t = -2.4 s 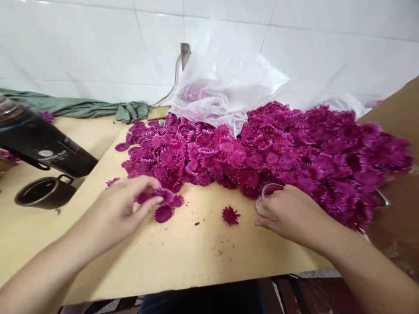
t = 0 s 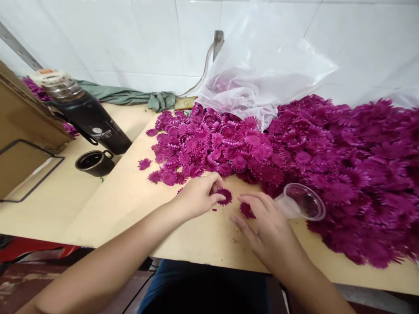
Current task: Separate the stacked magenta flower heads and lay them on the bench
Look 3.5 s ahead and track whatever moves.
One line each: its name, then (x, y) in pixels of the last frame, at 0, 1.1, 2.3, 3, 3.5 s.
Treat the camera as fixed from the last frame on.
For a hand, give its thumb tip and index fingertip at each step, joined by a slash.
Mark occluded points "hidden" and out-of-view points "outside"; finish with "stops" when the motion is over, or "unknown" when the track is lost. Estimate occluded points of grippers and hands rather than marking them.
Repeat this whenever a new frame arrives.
stack of magenta flower heads: (224, 196) (223, 187) (230, 191) (223, 190) (228, 189)
left hand: (222, 196)/(222, 190) (221, 177)/(218, 189) (239, 201)/(235, 191) (220, 183)/(217, 194) (220, 180)/(216, 197)
right hand: (235, 212)/(236, 199) (220, 187)/(221, 191) (232, 180)/(241, 199) (215, 192)/(218, 187) (225, 188)/(226, 188)

